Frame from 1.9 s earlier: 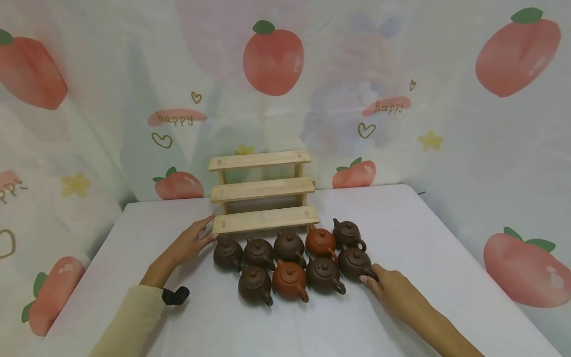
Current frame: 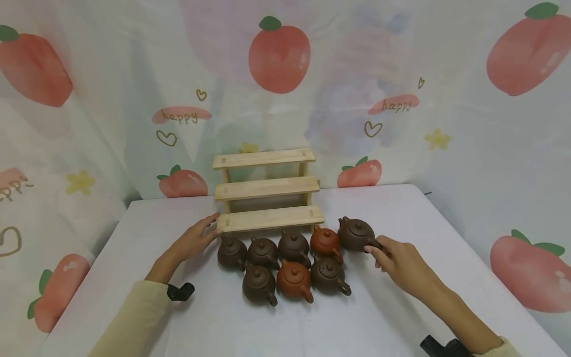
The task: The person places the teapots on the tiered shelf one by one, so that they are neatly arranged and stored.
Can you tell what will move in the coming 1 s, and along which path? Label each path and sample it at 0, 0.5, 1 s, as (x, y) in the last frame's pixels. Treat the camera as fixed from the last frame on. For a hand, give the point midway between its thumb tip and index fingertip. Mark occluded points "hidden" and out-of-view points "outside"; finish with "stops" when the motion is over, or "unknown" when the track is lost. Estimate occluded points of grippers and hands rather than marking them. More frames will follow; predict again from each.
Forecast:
dark brown clay teapot: (356, 234) (336, 172) (305, 146)
right hand: (379, 253) (355, 188) (325, 157)

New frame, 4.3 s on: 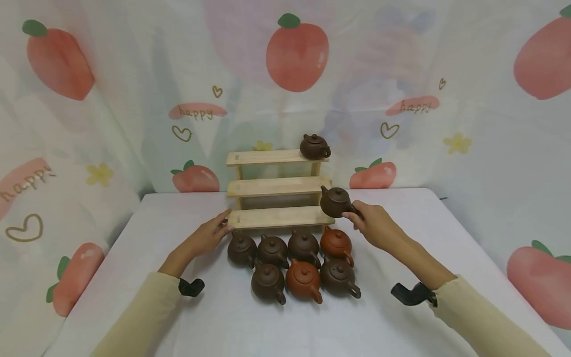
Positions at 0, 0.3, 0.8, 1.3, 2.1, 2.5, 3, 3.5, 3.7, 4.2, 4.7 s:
dark brown clay teapot: (335, 201) (310, 182) (289, 148) (282, 147) stops
red clay teapot: (336, 244) (336, 244) (336, 244) (336, 244) (336, 244) (336, 244) (337, 243) (339, 242) (340, 238) (323, 212) (281, 177)
right hand: (357, 219) (333, 197) (308, 161) (299, 150) (339, 228) (358, 261) (360, 259) (363, 258) (363, 254) (347, 230) (304, 192)

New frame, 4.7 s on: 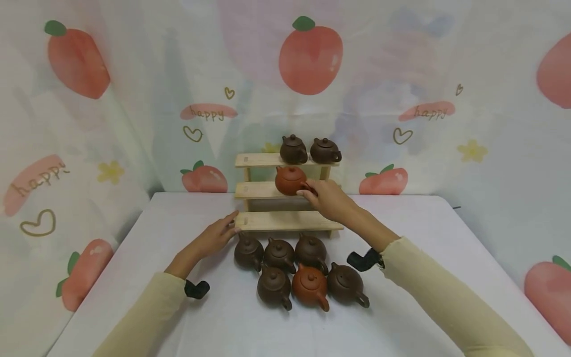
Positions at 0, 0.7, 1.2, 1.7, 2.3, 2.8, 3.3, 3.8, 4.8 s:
red clay teapot: (291, 179) (264, 150) stops
dark brown clay teapot: (345, 284) (345, 284) (345, 284) (345, 284) (345, 284) (345, 284) (350, 278) (359, 266) (340, 188)
right hand: (314, 196) (282, 164) (276, 162) (280, 168) (331, 232) (368, 307) (374, 297) (383, 287) (362, 207)

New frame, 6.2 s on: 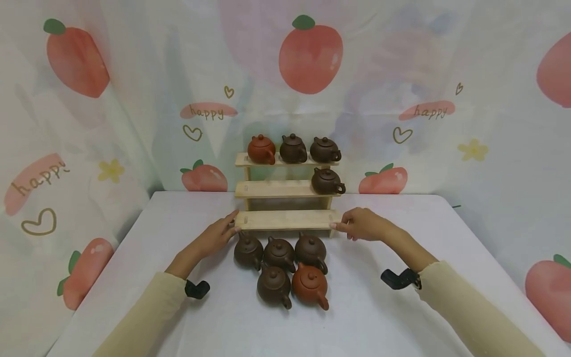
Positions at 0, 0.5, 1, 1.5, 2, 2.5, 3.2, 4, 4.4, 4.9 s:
dark brown clay teapot: (310, 250) (310, 250) (313, 251) (316, 252) (321, 253) (321, 247) (308, 200) (292, 179) stops
right hand: (346, 230) (337, 267) (337, 267) (342, 268) (347, 268) (346, 262) (334, 218) (313, 194) (311, 195) (319, 211)

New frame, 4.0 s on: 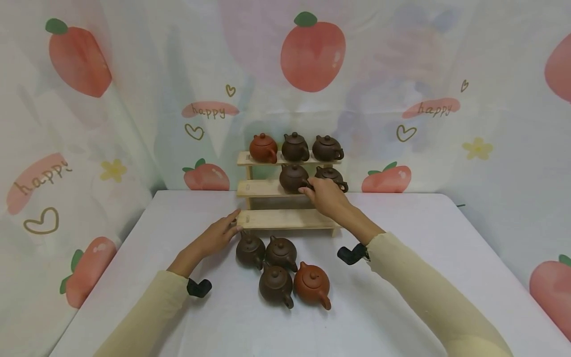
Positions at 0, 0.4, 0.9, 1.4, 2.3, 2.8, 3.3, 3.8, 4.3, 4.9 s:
red clay teapot: (312, 284) (312, 284) (312, 284) (312, 284) (316, 281) (326, 272) (317, 239) (286, 202) (262, 181) (261, 181)
right hand: (315, 193) (313, 194) (321, 210) (336, 299) (343, 296) (351, 286) (341, 257) (308, 219) (284, 196) (278, 193)

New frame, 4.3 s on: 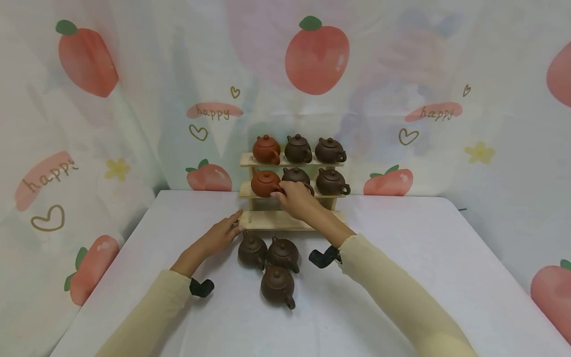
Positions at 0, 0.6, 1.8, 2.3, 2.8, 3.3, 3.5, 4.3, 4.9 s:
dark brown clay teapot: (283, 253) (283, 253) (284, 253) (287, 254) (315, 263) (338, 251) (343, 236) (337, 215) (338, 216)
right hand: (287, 197) (281, 194) (313, 268) (316, 267) (343, 276) (363, 268) (366, 255) (360, 231) (353, 257)

